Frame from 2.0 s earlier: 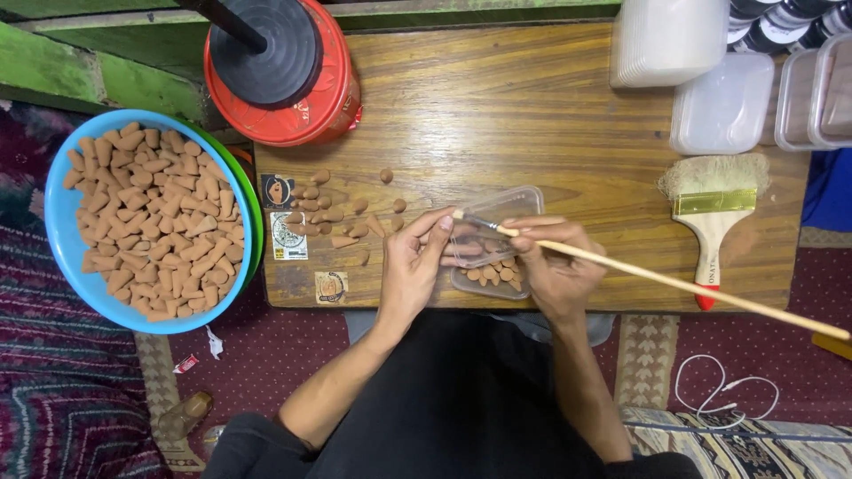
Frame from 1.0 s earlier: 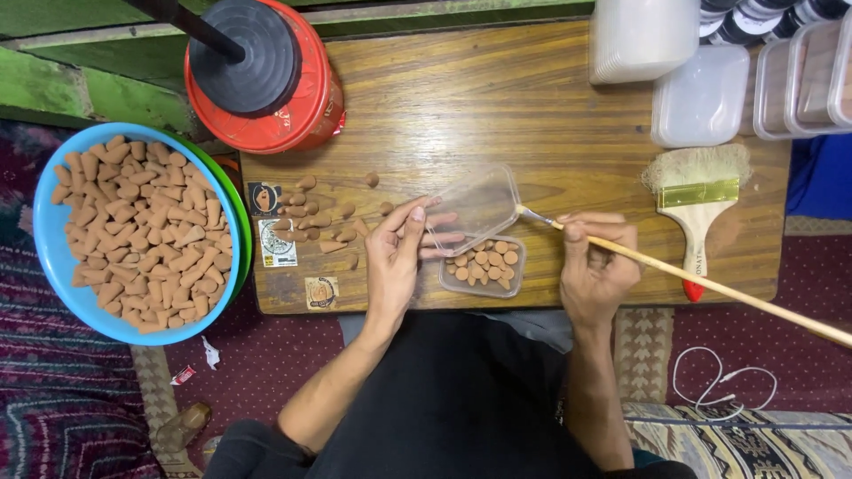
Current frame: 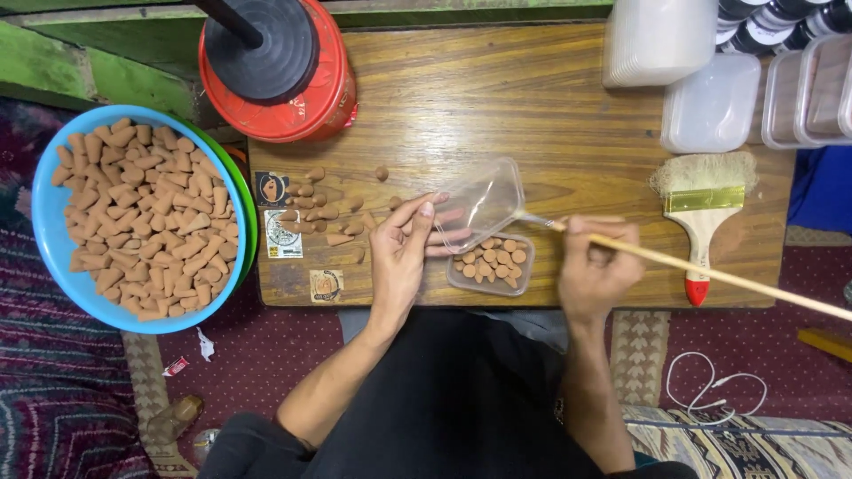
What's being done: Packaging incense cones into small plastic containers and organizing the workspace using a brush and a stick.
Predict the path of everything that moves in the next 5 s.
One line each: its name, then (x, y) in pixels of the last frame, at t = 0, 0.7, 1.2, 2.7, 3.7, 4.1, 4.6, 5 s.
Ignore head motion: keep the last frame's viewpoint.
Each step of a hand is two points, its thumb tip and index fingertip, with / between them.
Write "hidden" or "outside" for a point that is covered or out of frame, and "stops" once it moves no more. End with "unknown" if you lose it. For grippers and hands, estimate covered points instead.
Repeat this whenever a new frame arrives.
long thin wooden paintbrush: (684, 265) (656, 251) (666, 244) (642, 258) (679, 275) (675, 258) (650, 267) (671, 265)
clear plastic lid: (478, 204) (482, 221) (474, 215) (486, 225) (479, 224) (477, 220) (484, 224) (483, 224)
left hand: (426, 207)/(445, 192) (439, 216)/(456, 201) (422, 206)/(442, 195) (438, 212)/(455, 201) (431, 213)/(449, 203) (425, 210)/(443, 200) (436, 218)/(450, 204) (439, 219)/(453, 207)
right hand: (565, 218)/(571, 224) (514, 215)/(523, 221) (540, 237)/(548, 242) (493, 221)/(506, 228) (552, 207)/(560, 218) (538, 240)/(548, 248) (495, 238)/(510, 238) (537, 204)/(548, 208)

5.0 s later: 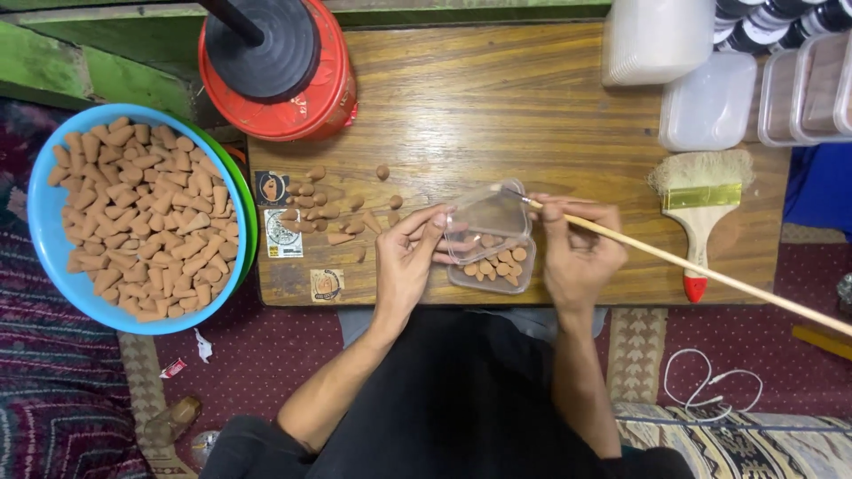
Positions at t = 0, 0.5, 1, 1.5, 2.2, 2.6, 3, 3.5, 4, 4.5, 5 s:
long thin wooden paintbrush: (674, 261) (665, 270) (690, 285) (600, 134) (559, 139) stops
clear plastic lid: (486, 221) (483, 217) (488, 208) (480, 218) (498, 231) (494, 245) (488, 257) stops
left hand: (442, 216)/(455, 205) (434, 212)/(449, 200) (433, 206)/(449, 193) (427, 206)/(438, 194) (453, 208)/(457, 203) (464, 248)/(468, 240) (441, 269)/(447, 265) (479, 263)/(476, 205) (472, 254)/(484, 214) (466, 251)/(483, 217) (465, 252)/(480, 218)
right hand: (540, 201)/(551, 205) (531, 222)/(545, 229) (566, 234)/(578, 245) (583, 208)/(591, 211) (545, 236)/(513, 238) (514, 294)/(516, 231) (507, 297)/(501, 241) (495, 298)/(521, 215) (488, 278)/(512, 212) stops

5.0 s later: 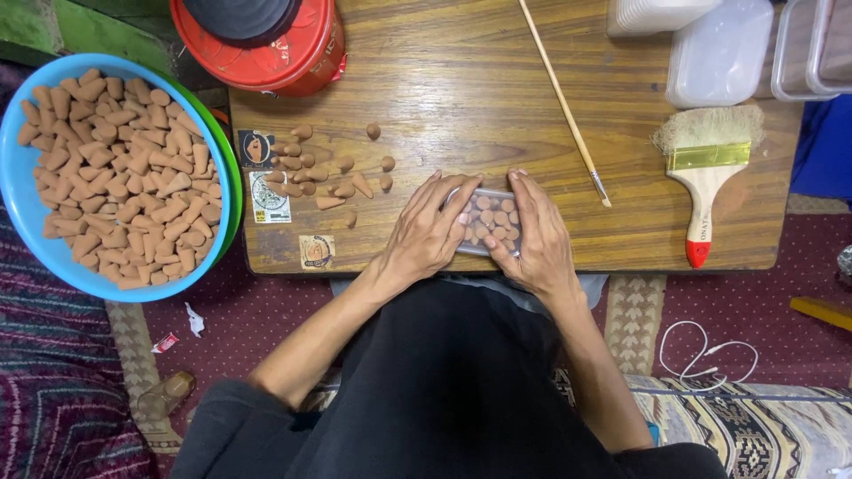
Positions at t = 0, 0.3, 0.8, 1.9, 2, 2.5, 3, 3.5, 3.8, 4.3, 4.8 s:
clear plastic lid: (487, 221) (489, 220) (491, 224) (504, 221) (503, 215) (508, 221) (510, 225) (494, 216) stops
small plastic container of incense cones: (487, 225) (487, 225) (487, 225) (501, 239) (499, 237) (506, 245) (510, 240) (494, 221) stops
left hand: (464, 215)/(480, 179) (466, 218)/(480, 180) (480, 257)/(487, 210) (477, 266)/(496, 208) (447, 231)/(490, 209) (452, 246)/(496, 222) (478, 280)/(502, 231) (453, 200)/(474, 176) (458, 197)/(483, 185) (488, 230)/(487, 173) (476, 260)/(489, 186)
right hand: (484, 236)/(512, 175) (478, 243)/(512, 176) (486, 252)/(511, 190) (534, 226)/(503, 205) (539, 227)/(509, 194) (560, 246)/(541, 229) (575, 202)/(522, 174) (553, 211)/(527, 165) (552, 201)/(507, 181) (527, 207)/(532, 169) (510, 260)/(514, 193)

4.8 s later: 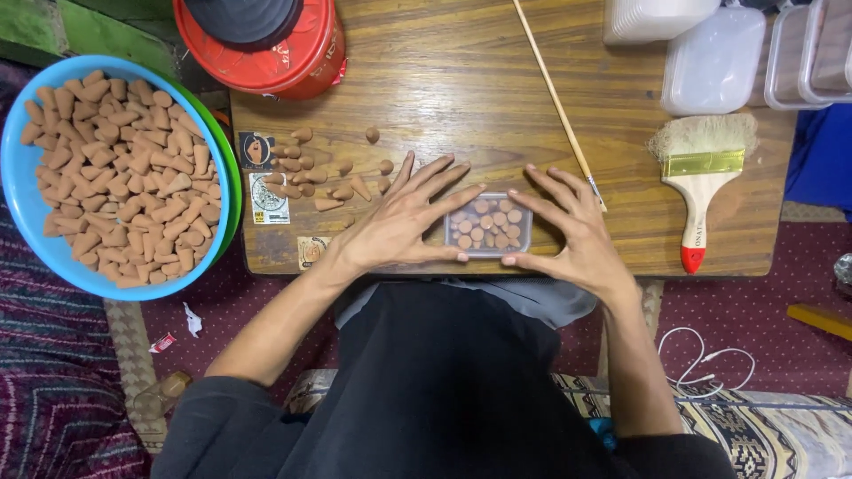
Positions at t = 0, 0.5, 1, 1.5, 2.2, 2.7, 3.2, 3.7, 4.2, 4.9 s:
left hand: (470, 262)/(484, 189) (454, 222)/(470, 194) (474, 192)/(473, 184) (465, 187)/(474, 170) (461, 211)/(466, 164) (465, 169)/(477, 162) (460, 171)/(462, 149) (456, 252)/(462, 172) (460, 204)/(464, 174) (468, 175)/(472, 164)
right hand: (505, 262)/(508, 196) (527, 232)/(526, 201) (504, 208)/(518, 200) (509, 214)/(511, 189) (519, 198)/(518, 161) (510, 172)/(510, 167) (513, 179)/(511, 168) (505, 256)/(518, 172) (519, 198)/(516, 179) (498, 196)/(504, 176)

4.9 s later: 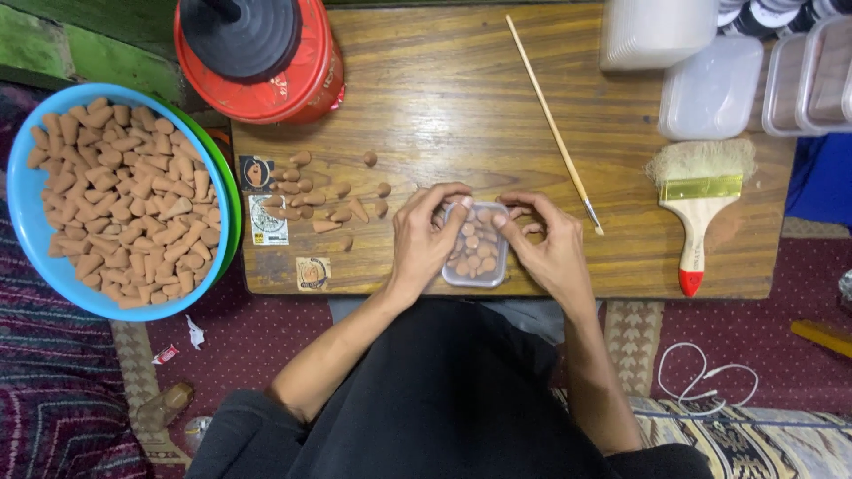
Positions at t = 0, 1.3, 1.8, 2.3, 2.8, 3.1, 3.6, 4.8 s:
left hand: (465, 202)/(469, 190) (464, 210)/(467, 202) (471, 204)/(458, 174) (440, 250)/(442, 202) (446, 242)/(454, 211) (460, 214)/(452, 216) (444, 211)/(449, 201) (454, 242)/(463, 199)
right hand: (495, 221)/(502, 201) (522, 223)/(525, 215) (496, 212)/(514, 215) (511, 271)/(527, 218) (515, 247)/(516, 227) (497, 221)/(516, 230) (493, 258)/(506, 211) (511, 256)/(509, 209)

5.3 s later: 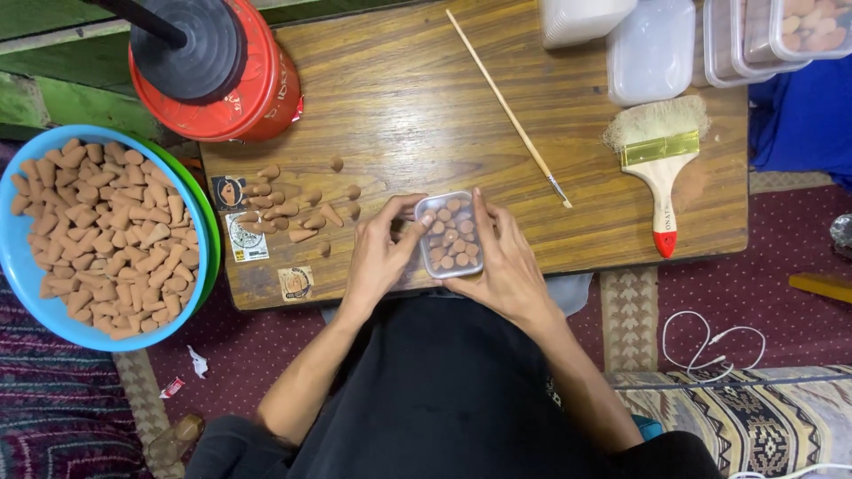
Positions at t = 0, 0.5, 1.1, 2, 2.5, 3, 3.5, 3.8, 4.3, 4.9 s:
clear plastic lid: (450, 234) (505, 214) (851, 58) outside outside outside outside outside outside outside
small plastic container of incense cones: (450, 237) (505, 216) (849, 61) outside outside outside outside outside outside outside
left hand: (428, 219)/(429, 193) (463, 193)/(464, 190) (847, 47)/outside outside outside outside outside outside outside outside
right hand: (443, 280)/(476, 190) (491, 261)/(535, 202) (770, 125)/outside outside outside outside (851, 92)/(805, 72) (847, 100)/(823, 78) (850, 96)/outside (845, 76)/outside

